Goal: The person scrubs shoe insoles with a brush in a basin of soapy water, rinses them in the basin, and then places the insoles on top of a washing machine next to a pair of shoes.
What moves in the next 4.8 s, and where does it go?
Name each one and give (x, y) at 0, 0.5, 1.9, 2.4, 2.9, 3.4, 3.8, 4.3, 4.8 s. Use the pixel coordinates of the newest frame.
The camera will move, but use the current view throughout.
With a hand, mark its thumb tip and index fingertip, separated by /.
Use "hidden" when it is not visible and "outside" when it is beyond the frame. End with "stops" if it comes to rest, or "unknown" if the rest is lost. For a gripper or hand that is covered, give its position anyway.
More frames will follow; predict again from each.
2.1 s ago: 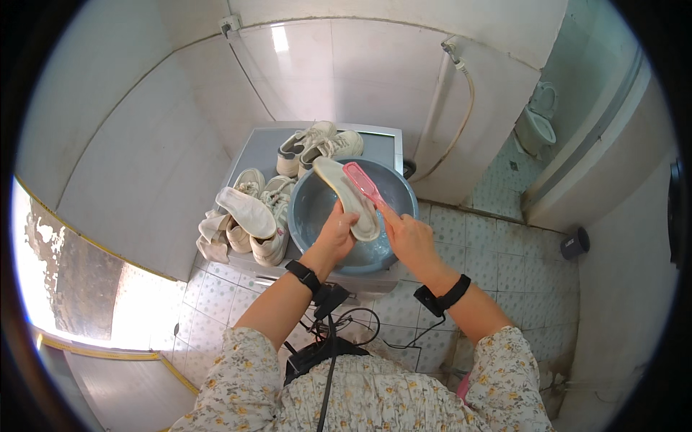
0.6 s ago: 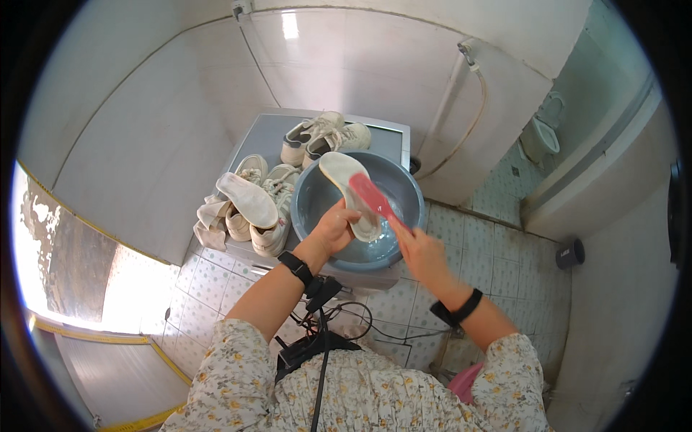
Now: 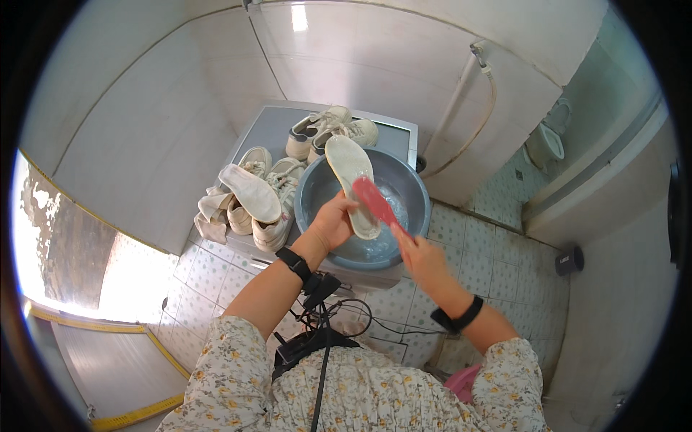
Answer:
white shoe insole: (353, 185) (351, 177) (337, 178) (333, 178) (333, 174) (329, 172) (333, 174) (334, 179) (317, 176)
pink scrub brush: (379, 210) (377, 225) (387, 210) (366, 192) (359, 200) (380, 227) (381, 225) (366, 213) (387, 203)
left hand: (357, 203)/(364, 184) (334, 179)/(364, 180) (334, 185)/(347, 183) (329, 179)/(352, 179) (332, 179)/(361, 178) (327, 179)/(351, 181) (332, 182)/(359, 188) (331, 186)/(355, 191) (331, 190)/(336, 183)
right hand: (403, 246)/(393, 223) (397, 256)/(388, 234) (407, 226)/(397, 213) (388, 231)/(384, 206) (384, 241)/(376, 216) (398, 256)/(390, 235) (400, 255)/(392, 233) (393, 253)/(383, 230) (408, 241)/(401, 218)

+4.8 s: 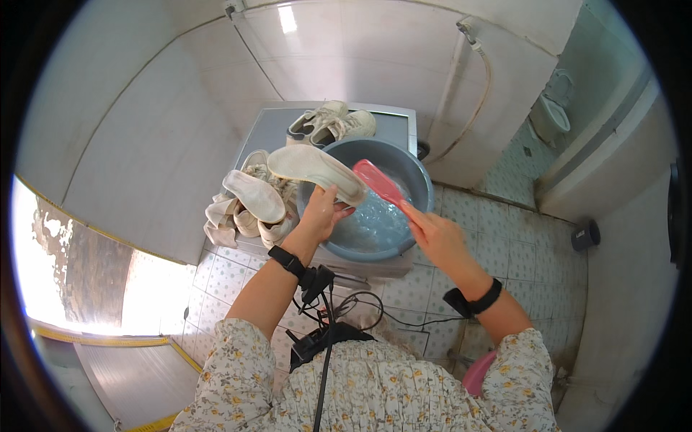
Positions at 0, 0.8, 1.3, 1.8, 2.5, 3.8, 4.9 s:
white shoe insole: (318, 172) (313, 169) (331, 178) (330, 172) (335, 168) (350, 176) (351, 179)
pink scrub brush: (388, 191) (395, 203) (379, 193) (372, 201) (374, 198) (380, 190) (380, 194)
left hand: (334, 184)/(338, 177) (331, 186)/(333, 175) (351, 197)/(355, 180) (355, 192)/(352, 178) (363, 199)/(361, 176) (373, 214)/(376, 191) (372, 216)/(375, 190)
right hand: (414, 228)/(404, 205) (414, 231)/(407, 214) (401, 231)/(396, 208) (397, 235)/(390, 212) (396, 236)/(389, 210) (400, 232)/(395, 208) (398, 239)/(395, 213)

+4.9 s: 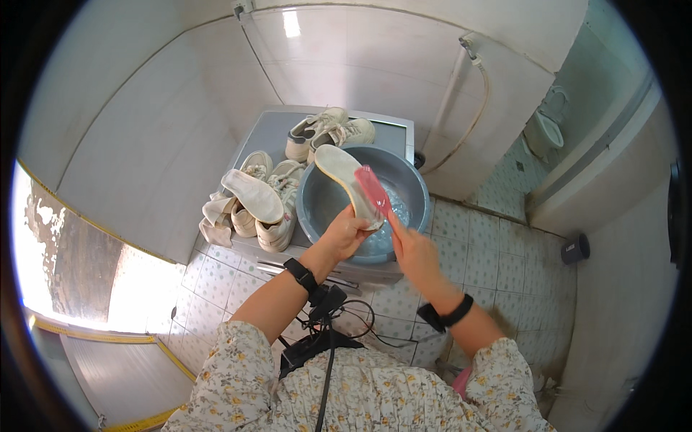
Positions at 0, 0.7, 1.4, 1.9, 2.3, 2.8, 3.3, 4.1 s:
white shoe insole: (350, 184) (345, 175) (354, 182) (355, 183) (366, 186) (367, 188) (364, 192) (356, 199)
pink scrub brush: (378, 199) (372, 216) (375, 232) (393, 237) (385, 232) (396, 236) (386, 231) (379, 190)
left hand: (369, 220)/(373, 195) (344, 189)/(363, 184) (343, 193)/(362, 195) (347, 200)/(361, 203) (353, 204)/(365, 206) (356, 204)/(362, 209) (356, 208)/(366, 207) (374, 226)/(372, 206)
right hand: (394, 243)/(392, 218) (390, 254)/(385, 230) (412, 254)/(394, 237) (426, 253)/(406, 240) (427, 253)/(408, 239) (427, 254)/(408, 241) (425, 253)/(409, 237) (380, 224)/(384, 216)

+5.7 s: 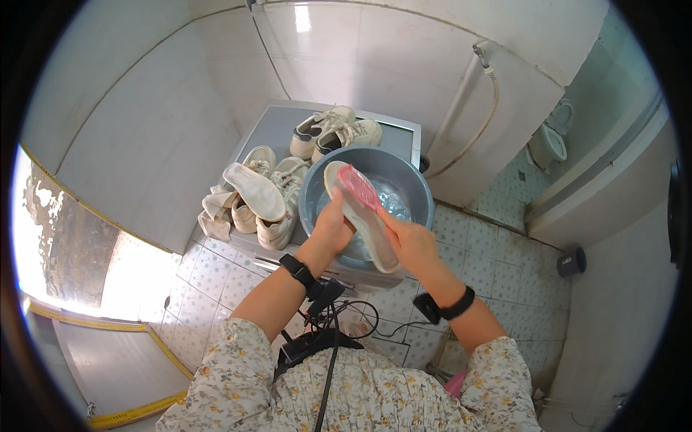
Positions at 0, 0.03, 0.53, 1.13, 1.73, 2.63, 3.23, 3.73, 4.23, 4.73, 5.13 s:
white shoe insole: (361, 217) (360, 219) (360, 225) (364, 227) (364, 226) (370, 229) (373, 229) (374, 234) (370, 234) (377, 240) (379, 249)
pink scrub brush: (365, 197) (366, 204) (382, 235) (382, 195) (389, 236) (371, 197) (378, 232) (373, 203) (369, 226) (378, 238) (377, 234)
left hand: (334, 189)/(354, 187) (331, 188)/(350, 186) (334, 193)/(355, 191) (340, 193)/(359, 193) (341, 193)/(361, 193) (343, 192)/(364, 195) (346, 196)/(366, 197) (351, 198)/(369, 200) (331, 193)/(361, 195) (332, 192)/(369, 194) (331, 192)/(366, 198)
right hand: (390, 237)/(382, 214) (389, 238)/(381, 215) (400, 265)/(394, 242) (398, 235)/(393, 211) (407, 270)/(401, 249) (390, 239)/(383, 215) (396, 267)/(390, 245) (393, 245)/(386, 221) (388, 261)/(381, 237) (395, 273)/(389, 250) (396, 272)/(390, 249)

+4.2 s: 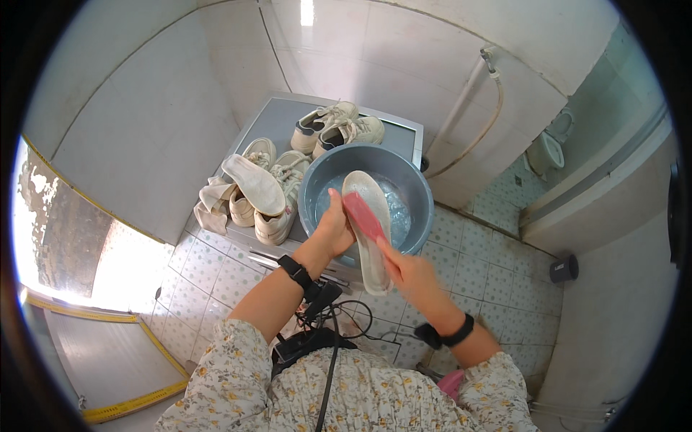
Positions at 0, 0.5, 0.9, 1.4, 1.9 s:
white shoe insole: (369, 232) (376, 238) (378, 248) (362, 217) (345, 187)
pink scrub brush: (370, 225) (378, 236) (377, 232) (414, 209) (409, 219)
left hand: (331, 189)/(361, 192) (333, 189)/(370, 192) (331, 188)/(366, 196) (338, 187)/(338, 179) (331, 197)/(332, 185)
right hand: (387, 260)/(381, 236) (394, 272)/(389, 249) (396, 272)/(390, 248) (417, 249)/(426, 223) (422, 252)/(422, 230)

